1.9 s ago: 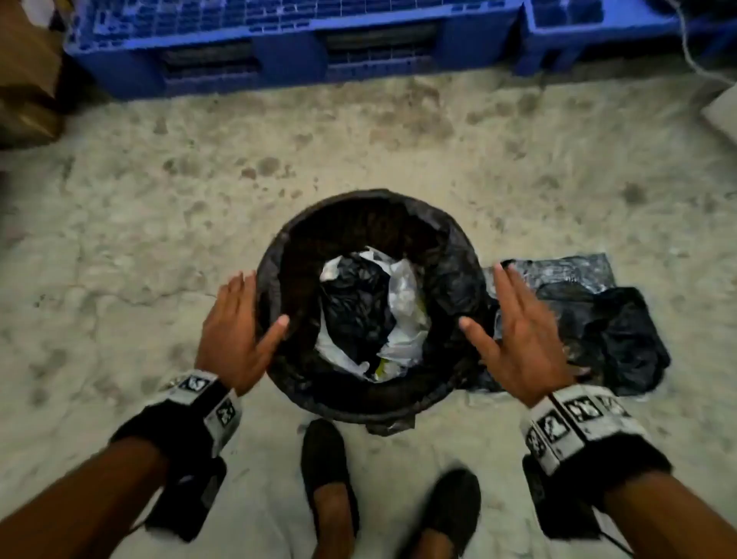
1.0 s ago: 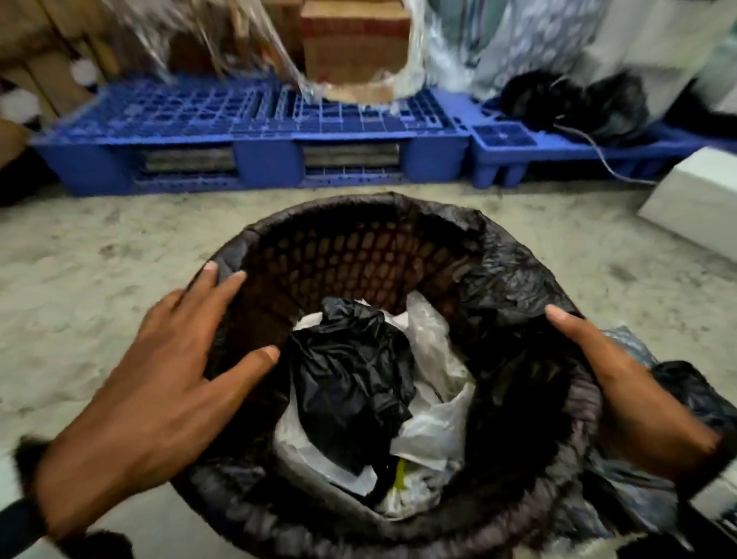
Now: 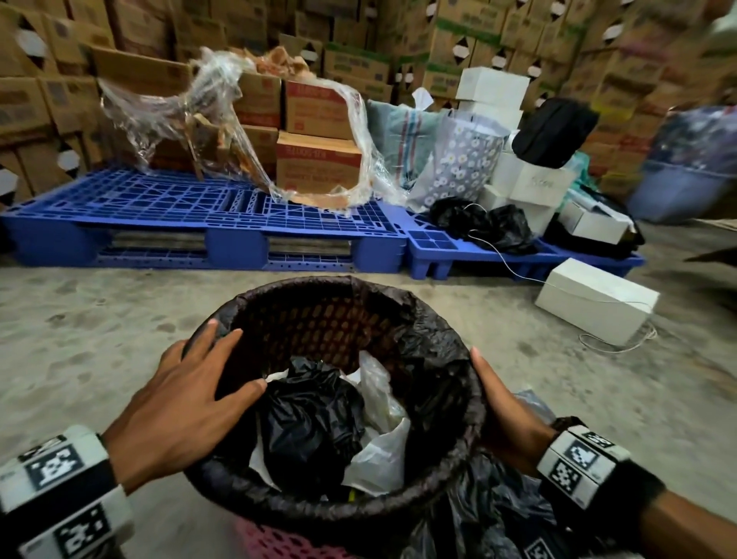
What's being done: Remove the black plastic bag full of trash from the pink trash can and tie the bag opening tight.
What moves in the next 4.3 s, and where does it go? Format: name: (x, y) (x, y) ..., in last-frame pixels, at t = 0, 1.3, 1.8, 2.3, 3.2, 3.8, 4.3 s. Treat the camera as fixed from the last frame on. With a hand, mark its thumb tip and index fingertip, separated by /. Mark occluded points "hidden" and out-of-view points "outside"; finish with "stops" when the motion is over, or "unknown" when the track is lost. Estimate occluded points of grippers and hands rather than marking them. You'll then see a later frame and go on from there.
full black trash bag: (336, 409) (318, 418) (305, 404) (330, 376) (333, 415) (332, 404) (333, 405)
left hand: (264, 375)/(241, 317) (173, 397)/(189, 406) (131, 326)/(140, 291) (299, 208)/(323, 193) (204, 325)/(188, 307) (309, 267)/(306, 301) (318, 257)/(332, 285)
right hand: (468, 345)/(426, 363) (276, 327)/(269, 321) (347, 281)/(310, 275) (320, 271)/(320, 278) (390, 330)/(418, 323) (339, 267)/(334, 257) (333, 286)/(316, 284)

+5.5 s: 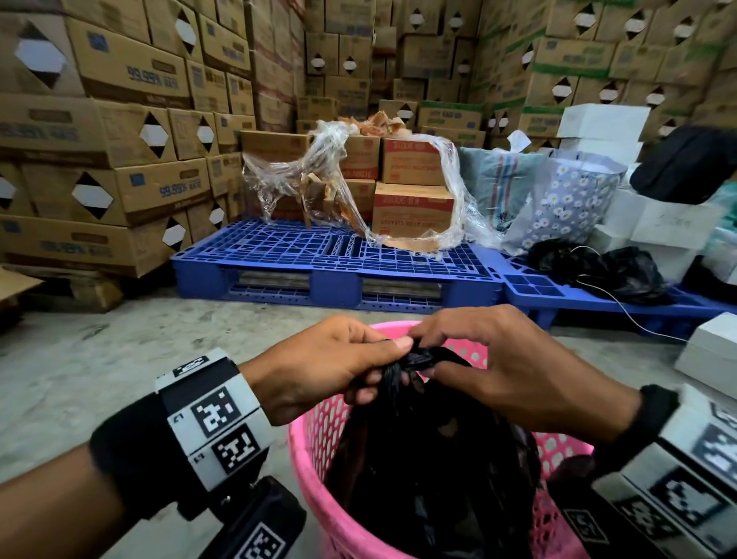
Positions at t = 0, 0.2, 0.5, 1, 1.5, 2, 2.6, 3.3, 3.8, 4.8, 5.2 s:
full black trash bag: (435, 467) (433, 463) (436, 465) (434, 469) (443, 491) (435, 489) (435, 489) (431, 492) (434, 489) (440, 457) (497, 267)
left hand: (414, 344)/(407, 383) (411, 342)/(414, 350) (406, 350)/(401, 374) (401, 346)/(404, 364) (320, 437)/(306, 448) (390, 354)/(393, 369) (425, 370)/(427, 403) (418, 386)/(419, 407) (398, 407)/(392, 422) (390, 381)/(387, 382) (405, 237)/(410, 207)
right hand: (425, 369)/(415, 371) (425, 355)/(423, 362) (421, 351)/(420, 355) (422, 361)/(430, 363) (574, 439)/(581, 450) (460, 391)/(461, 393) (429, 407)/(429, 408) (427, 380)/(431, 383) (468, 414)/(500, 440) (550, 442)/(522, 365) (600, 328)/(571, 309)

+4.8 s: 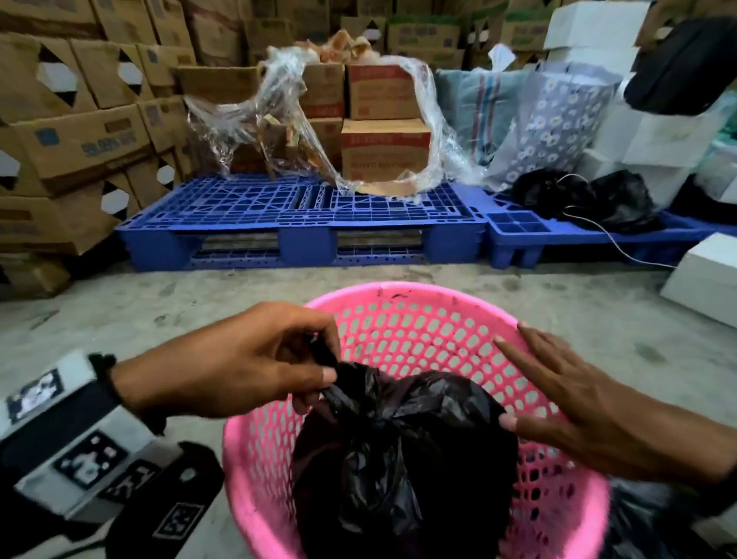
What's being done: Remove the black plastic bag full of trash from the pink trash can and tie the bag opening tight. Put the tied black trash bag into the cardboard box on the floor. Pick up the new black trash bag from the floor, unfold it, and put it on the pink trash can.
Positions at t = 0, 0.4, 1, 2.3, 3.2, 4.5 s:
full black trash bag: (405, 461) (457, 218) hidden hidden outside outside
left hand: (341, 370)/(336, 374) (316, 179)/(304, 122) unknown
right hand: (540, 433)/(506, 327) (617, 294)/(567, 258) unknown

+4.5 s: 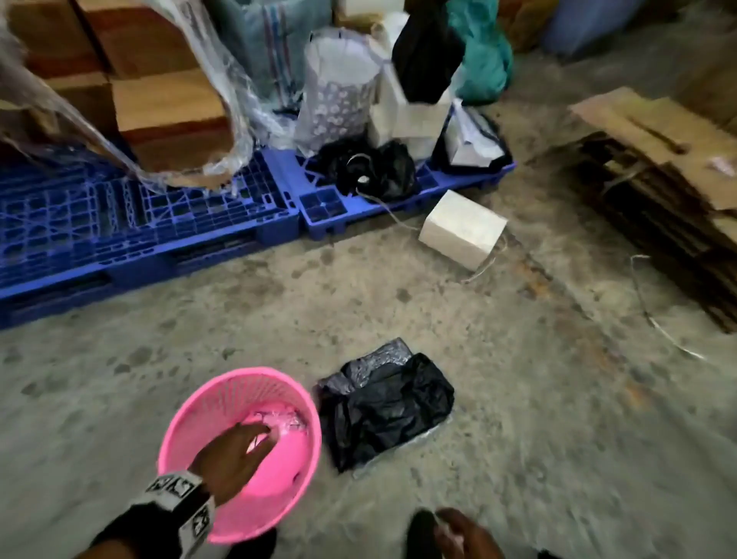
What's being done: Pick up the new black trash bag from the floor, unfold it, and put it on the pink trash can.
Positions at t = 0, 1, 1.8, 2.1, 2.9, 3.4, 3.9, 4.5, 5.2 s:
new empty black trash bag: (386, 409) (397, 413) (284, 424) (216, 458) (245, 468) (249, 466) (253, 474) (251, 460) (243, 474)

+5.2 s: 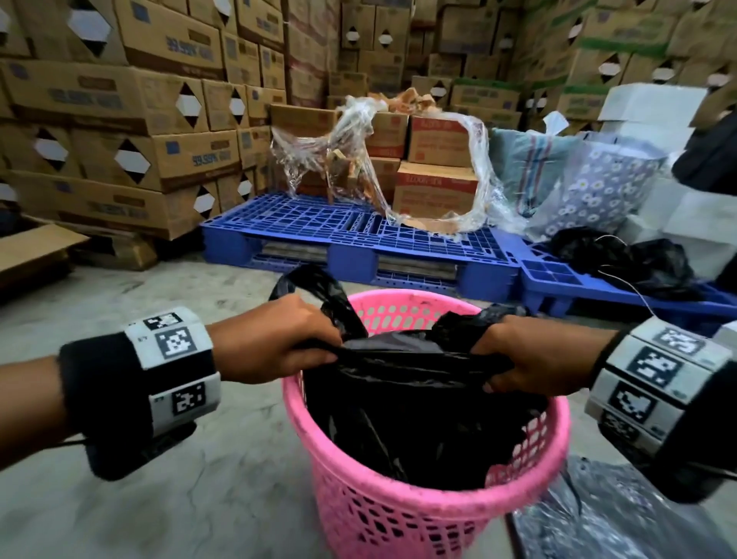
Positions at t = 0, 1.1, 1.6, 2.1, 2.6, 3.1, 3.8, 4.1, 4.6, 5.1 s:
new empty black trash bag: (409, 386) (440, 430) (431, 418) (421, 408) (421, 424) (399, 428) (385, 374) (402, 359) (400, 353) (431, 398)
left hand: (339, 359)/(337, 361) (296, 451)/(306, 444) (289, 377)/(303, 345) (309, 363)/(323, 332) (317, 388)/(322, 341) (361, 400)/(374, 357) (378, 433)/(377, 399) (339, 435)/(323, 426) (364, 398)/(377, 378) (349, 472)/(338, 471)
right hand: (480, 385)/(473, 373) (579, 458)/(574, 458) (541, 388)/(547, 388) (516, 362)/(514, 373) (524, 382)/(527, 381) (532, 396)/(509, 389) (431, 516)/(413, 473) (481, 483)/(492, 462) (503, 388)/(468, 362) (543, 481)/(538, 470)

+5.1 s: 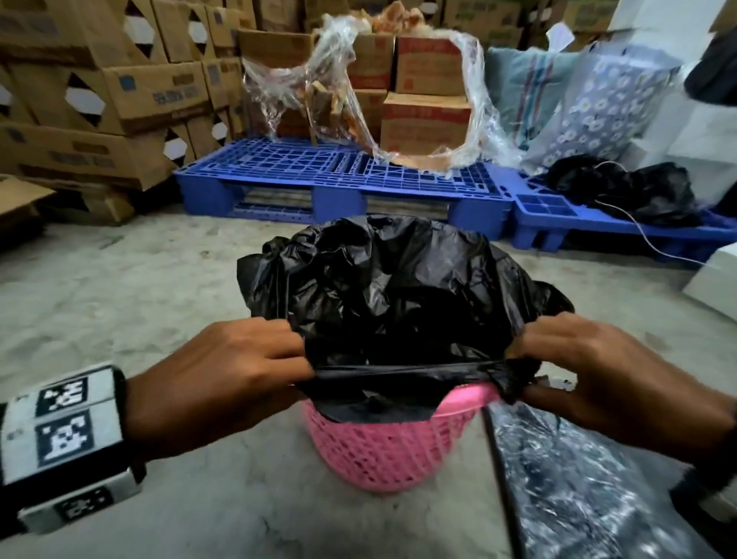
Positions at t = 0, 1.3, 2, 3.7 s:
new empty black trash bag: (397, 317) (391, 318) (406, 349) (434, 363)
left hand: (312, 393)/(301, 392) (299, 373)/(321, 309) (252, 306)/(276, 316) (329, 301)/(352, 258)
right hand: (510, 390)/(507, 381) (511, 408)/(491, 347) (420, 349)/(400, 304) (385, 385)/(364, 375)

